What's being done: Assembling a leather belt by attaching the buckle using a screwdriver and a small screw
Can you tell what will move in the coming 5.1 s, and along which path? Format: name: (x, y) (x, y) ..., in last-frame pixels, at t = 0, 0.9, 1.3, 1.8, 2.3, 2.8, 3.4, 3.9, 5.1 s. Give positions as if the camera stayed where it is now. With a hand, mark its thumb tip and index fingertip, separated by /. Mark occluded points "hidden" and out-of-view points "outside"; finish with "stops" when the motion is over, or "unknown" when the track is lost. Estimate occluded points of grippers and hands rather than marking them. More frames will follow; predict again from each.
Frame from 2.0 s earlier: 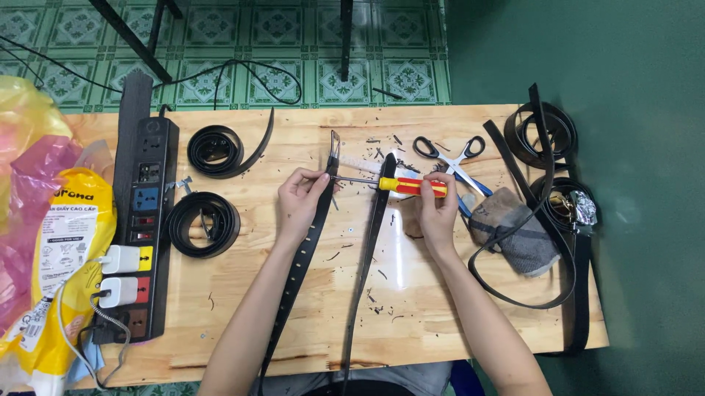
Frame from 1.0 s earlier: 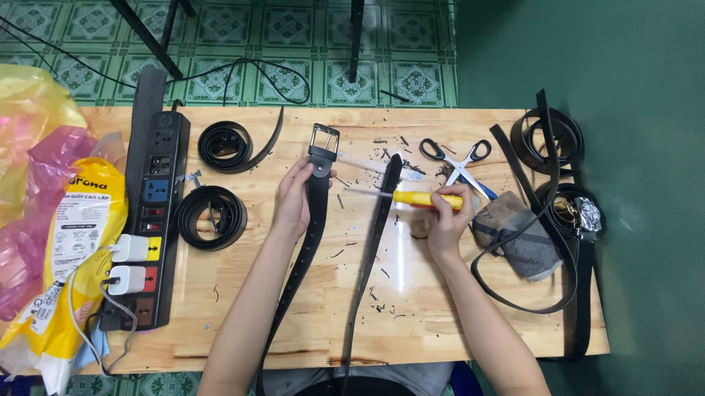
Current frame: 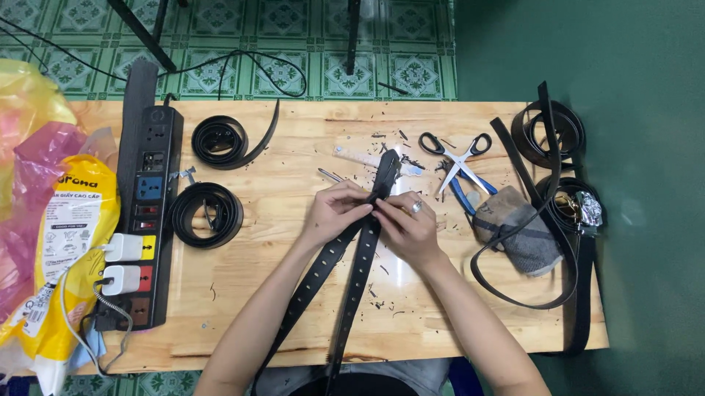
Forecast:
black leather belt with buckle: (339, 243) (339, 242) (344, 240) (341, 242) (338, 240) (338, 240) (338, 227) stops
left hand: (373, 208)/(372, 194) (373, 209)/(372, 196) (372, 206)/(373, 194) (371, 208)/(372, 195) (372, 206)/(370, 193) (374, 210)/(371, 198) (356, 191)/(355, 178) stops
right hand: (374, 208)/(375, 204) (375, 209)/(372, 211) (378, 209)/(371, 213) (376, 204)/(378, 204) (375, 203)/(377, 203) (376, 205)/(379, 207) (415, 186)/(415, 188) (417, 182)/(414, 179) (428, 194)/(419, 190)

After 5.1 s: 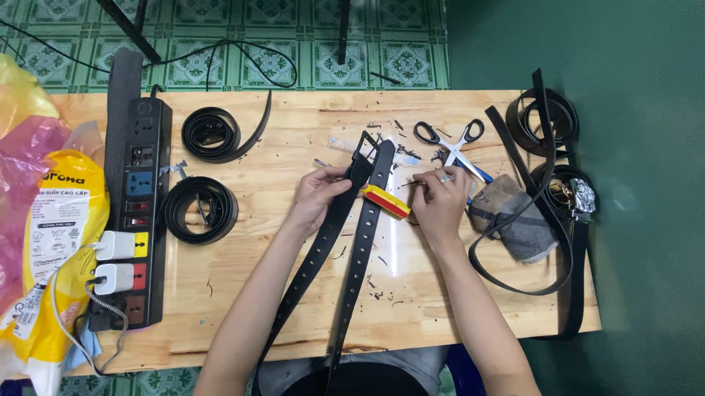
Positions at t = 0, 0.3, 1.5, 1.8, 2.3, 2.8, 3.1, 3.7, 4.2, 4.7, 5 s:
right hand: (426, 185)/(417, 181) (421, 182)/(415, 178) (415, 176)/(410, 174) (415, 177)/(412, 175) (417, 173)/(413, 174) (420, 178)/(414, 176) (418, 182)/(410, 183) stops

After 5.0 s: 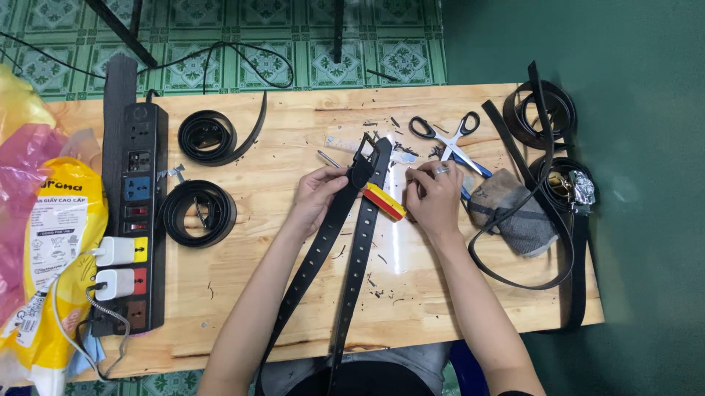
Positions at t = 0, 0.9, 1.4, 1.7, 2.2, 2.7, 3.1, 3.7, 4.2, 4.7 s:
black leather belt with buckle: (334, 220) (334, 220) (334, 220) (334, 219) (334, 219) (333, 234) (337, 235) (341, 237) stops
left hand: (353, 180)/(354, 168) (348, 178)/(349, 167) (349, 180)/(348, 168) (349, 180)/(348, 168) (349, 179)/(349, 168) (361, 203)/(360, 183) (361, 204)/(362, 185) (363, 212)/(365, 187) (361, 211)/(362, 182) (352, 191)/(349, 201)
right hand: (416, 180)/(409, 176) (414, 180)/(408, 174) (413, 180)/(408, 173) (413, 181)/(408, 173) (420, 178)/(412, 173) (372, 201)/(378, 180) (379, 197)/(377, 184) (382, 198)/(378, 196) (376, 198)/(379, 191) (373, 200)/(372, 194)

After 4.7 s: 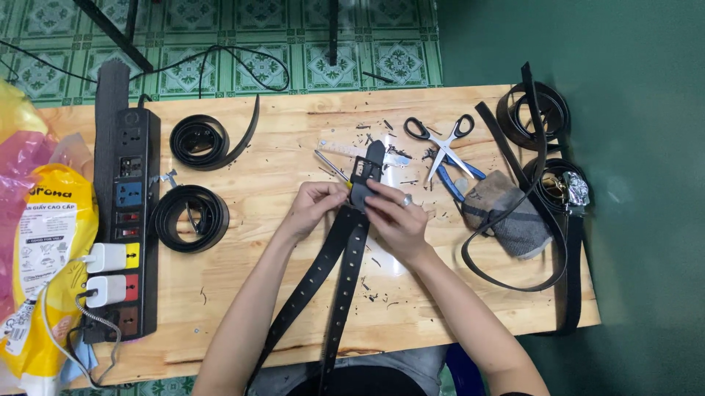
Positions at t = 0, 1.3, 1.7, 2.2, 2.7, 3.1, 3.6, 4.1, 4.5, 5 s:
left hand: (346, 195)/(342, 205) (356, 210)/(347, 196) (359, 205)/(348, 188) (329, 174)/(336, 169) (349, 186)/(347, 177) (356, 198)/(352, 183) (358, 201)/(355, 183) (348, 190)/(334, 155) stops
right hand: (365, 204)/(365, 198) (364, 206)/(356, 207) (366, 205)/(360, 206) (370, 203)/(359, 202) (360, 204)/(352, 195) (359, 201)/(353, 200) (361, 199)/(358, 198) (397, 172)/(399, 175) (400, 172)/(402, 174) (407, 187)/(397, 185)

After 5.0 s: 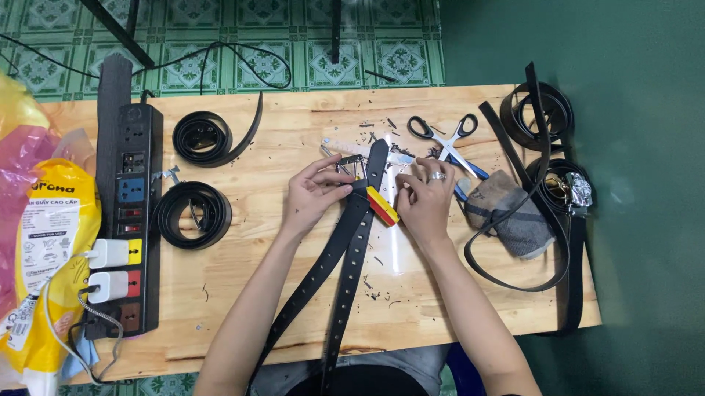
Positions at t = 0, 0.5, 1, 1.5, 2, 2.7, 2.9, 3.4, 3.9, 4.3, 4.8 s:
right hand: (410, 186)/(401, 184) (409, 187)/(401, 177) (406, 188)/(399, 176) (408, 191)/(403, 175) (409, 191)/(404, 174) (410, 191)/(405, 175) (411, 190)/(405, 177) (414, 186)/(408, 175) (411, 181)/(408, 168) stops

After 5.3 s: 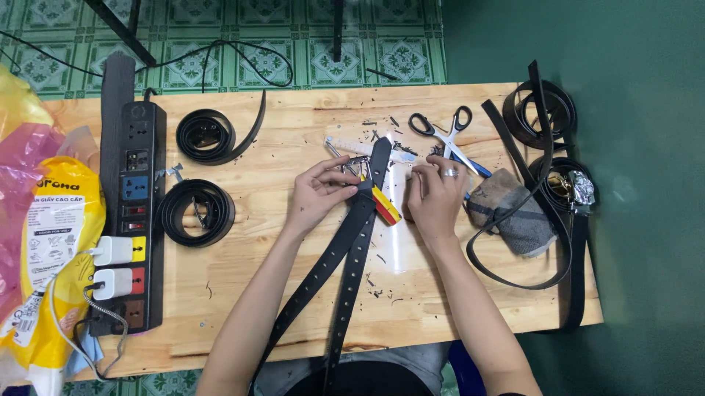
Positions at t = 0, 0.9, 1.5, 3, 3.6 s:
right hand: (416, 172)/(416, 172) (413, 171)/(415, 173) (400, 175)/(408, 176) (407, 162)/(406, 160) (403, 163)/(404, 160)

